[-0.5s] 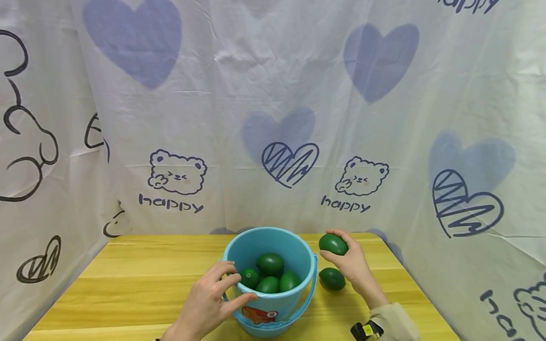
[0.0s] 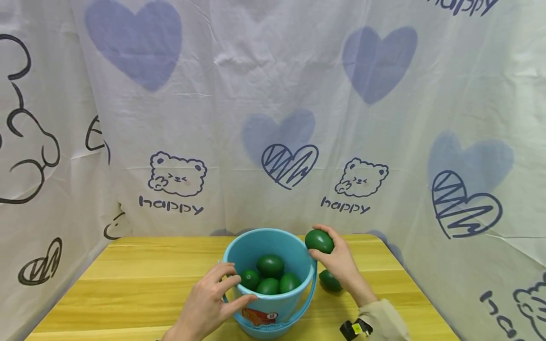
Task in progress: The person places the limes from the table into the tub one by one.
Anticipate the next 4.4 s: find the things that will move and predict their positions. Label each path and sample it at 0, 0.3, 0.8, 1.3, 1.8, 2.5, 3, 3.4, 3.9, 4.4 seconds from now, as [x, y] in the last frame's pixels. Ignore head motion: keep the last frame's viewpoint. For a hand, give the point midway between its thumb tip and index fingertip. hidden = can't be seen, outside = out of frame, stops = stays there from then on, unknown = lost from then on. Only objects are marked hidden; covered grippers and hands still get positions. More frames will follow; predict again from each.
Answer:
green lime: [319, 242] [307, 243] [296, 244] [289, 260] stops
green lime: [330, 280] [330, 280] [330, 280] [330, 280] [330, 280] [330, 280] [330, 280] [332, 279] [331, 279] [336, 265]
right hand: [307, 235] [296, 236] [284, 238] [287, 238] [305, 238] [320, 249] [325, 260] [325, 267] [324, 271] [326, 261]

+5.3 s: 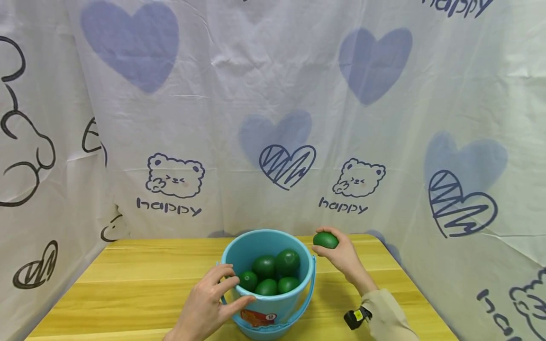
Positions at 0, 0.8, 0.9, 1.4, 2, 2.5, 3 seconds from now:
green lime: [326, 241] [312, 237] [312, 236] [306, 237] [287, 248] [275, 258] [267, 266]
right hand: [310, 236] [298, 232] [298, 232] [292, 232] [276, 243] [265, 253] [271, 249]

